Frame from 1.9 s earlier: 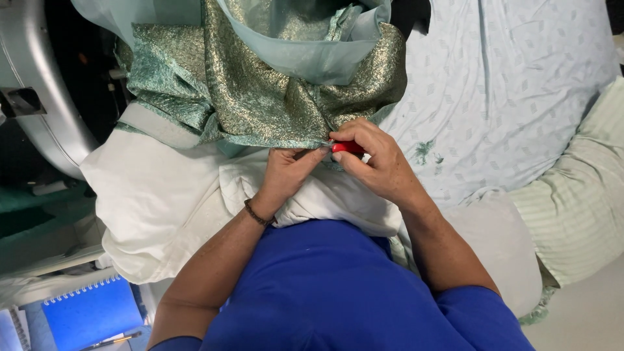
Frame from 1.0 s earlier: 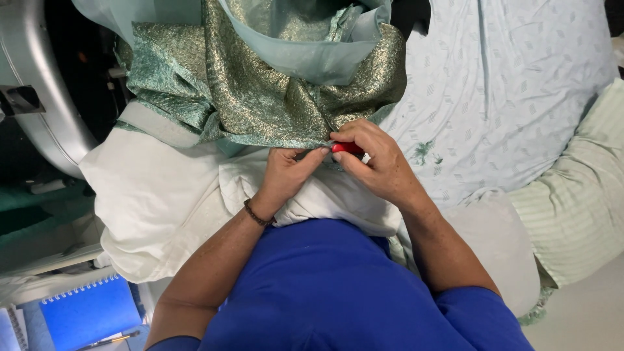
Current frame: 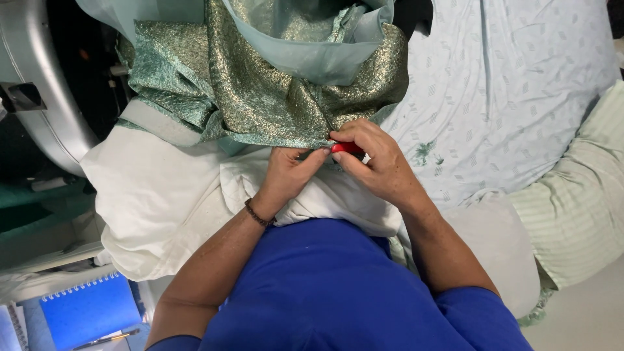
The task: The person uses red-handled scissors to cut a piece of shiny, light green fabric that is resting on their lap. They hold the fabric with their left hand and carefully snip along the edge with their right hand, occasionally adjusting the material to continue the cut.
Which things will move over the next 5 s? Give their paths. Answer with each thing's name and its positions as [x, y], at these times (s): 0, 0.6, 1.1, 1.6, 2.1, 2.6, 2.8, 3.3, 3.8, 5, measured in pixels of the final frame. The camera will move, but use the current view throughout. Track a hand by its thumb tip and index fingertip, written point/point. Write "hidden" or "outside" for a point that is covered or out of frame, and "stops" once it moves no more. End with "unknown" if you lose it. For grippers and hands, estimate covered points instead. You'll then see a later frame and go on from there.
left hand: [327, 150]/[332, 146] [325, 148]/[331, 152] [326, 147]/[332, 155] [327, 149]/[331, 160] [324, 150]/[324, 166] [320, 154]/[316, 173] [322, 153]/[319, 171] [325, 152]/[319, 170] stops

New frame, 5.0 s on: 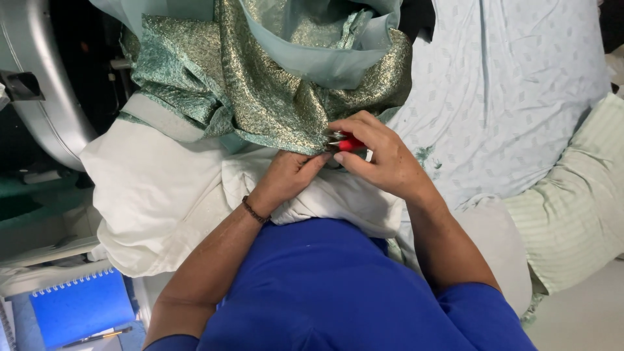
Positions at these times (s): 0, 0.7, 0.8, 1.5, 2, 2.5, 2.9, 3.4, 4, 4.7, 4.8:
red-handled thread snips: [348, 144] [377, 140] [403, 141] [443, 155] [374, 164] [363, 153] [372, 139] [366, 139] stops
left hand: [326, 152]/[324, 164] [321, 162]/[320, 170] [321, 158]/[322, 166] [318, 146]/[323, 143] [306, 135]/[314, 140] [323, 151]/[325, 149] [332, 152]/[328, 143] [325, 153]/[323, 147] [321, 148]/[324, 140] [330, 145]/[329, 151] [331, 147]/[330, 155]
right hand: [334, 155]/[329, 127] [352, 142]/[350, 137] [378, 141]/[378, 136] [425, 157]/[425, 147] [353, 154]/[349, 151] [338, 146]/[339, 145] [345, 135]/[345, 133] [358, 145]/[352, 120] [353, 146]/[348, 127] [351, 146]/[348, 135] [352, 145]/[349, 134]

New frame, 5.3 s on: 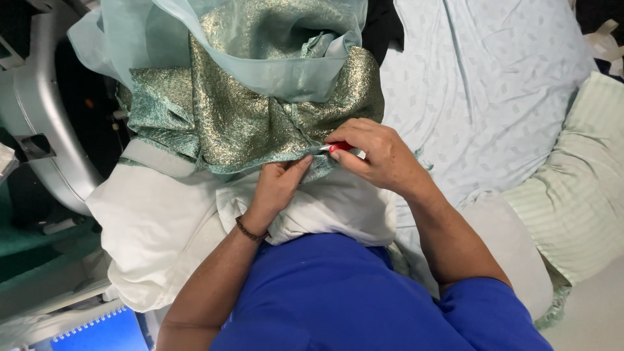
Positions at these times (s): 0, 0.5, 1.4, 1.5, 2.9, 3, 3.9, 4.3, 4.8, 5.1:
left hand: [318, 153]/[314, 170] [315, 153]/[315, 164] [323, 145]/[315, 168] [323, 145]/[316, 168] [322, 140]/[320, 152] [323, 143]/[319, 152] [319, 142]/[317, 154] [313, 152]/[317, 156] stops

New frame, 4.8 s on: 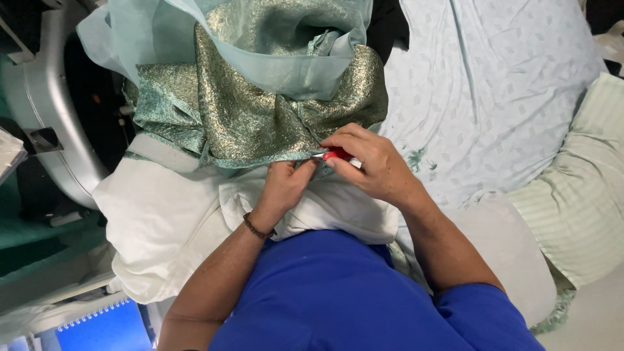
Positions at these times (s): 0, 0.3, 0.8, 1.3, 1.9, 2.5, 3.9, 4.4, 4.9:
red-handled thread snips: [334, 154] [332, 153] [332, 154] [333, 155] [331, 154] [331, 154] [338, 159] [356, 159] [352, 143]
left hand: [315, 155]/[317, 158] [316, 158]/[317, 163] [311, 161]/[314, 163] [311, 164]/[315, 159] [310, 167]/[312, 162] [313, 160]/[317, 153] [313, 161]/[318, 159] [319, 160]/[319, 156] [314, 159]/[314, 169]

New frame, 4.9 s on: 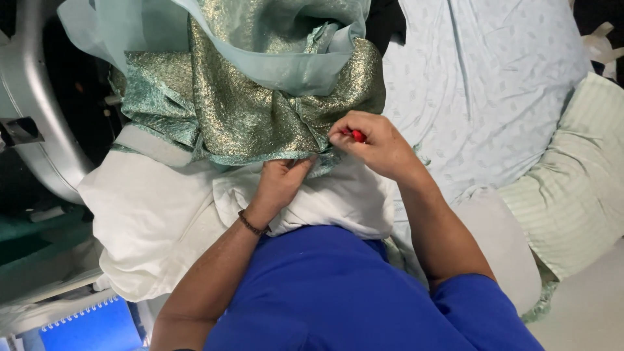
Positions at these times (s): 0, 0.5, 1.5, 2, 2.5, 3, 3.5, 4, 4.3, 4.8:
red-handled thread snips: [357, 136] [378, 130] [351, 168] [340, 176] [423, 144] [334, 183] [369, 186] [374, 140] [375, 151] [341, 158]
left hand: [316, 151]/[316, 161] [319, 150]/[315, 160] [294, 133]/[301, 146] [299, 123]/[312, 145] [300, 120]/[305, 147] [305, 121]/[307, 145] [299, 117]/[303, 137] [280, 120]/[287, 137] [260, 116]/[261, 135] [226, 125]/[224, 144]
right hand: [332, 138]/[331, 137] [344, 137]/[346, 138] [328, 164]/[324, 144] [321, 158]/[321, 144] [403, 128]/[404, 134] [313, 171]/[313, 152] [341, 171]/[339, 168] [355, 137]/[362, 107] [368, 129]/[361, 125] [320, 146]/[320, 138]

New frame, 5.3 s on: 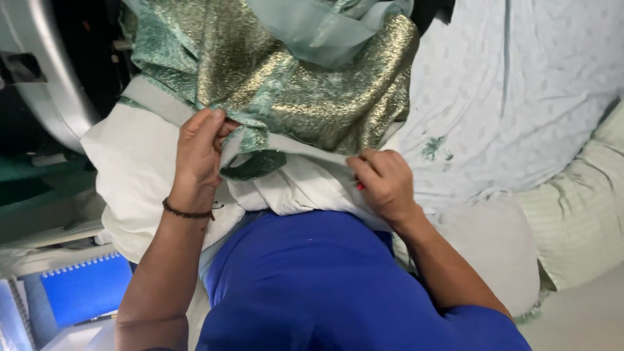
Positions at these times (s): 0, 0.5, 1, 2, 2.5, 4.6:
red-handled thread snips: [360, 184] [453, 106] [388, 152] outside [430, 113] [452, 67]
shiny green-gold fabric garment: [273, 70] [291, 57] [278, 66] [265, 19] [238, 49] [223, 45]
left hand: [215, 112]/[217, 120] [190, 61]/[207, 82] [156, 78]/[169, 94] outside/[7, 2] [78, 82]/[82, 94] unknown
right hand: [349, 173]/[349, 161] [444, 86]/[440, 92] [372, 148]/[370, 136] outside [405, 118]/[424, 81] [439, 71]/[434, 58]

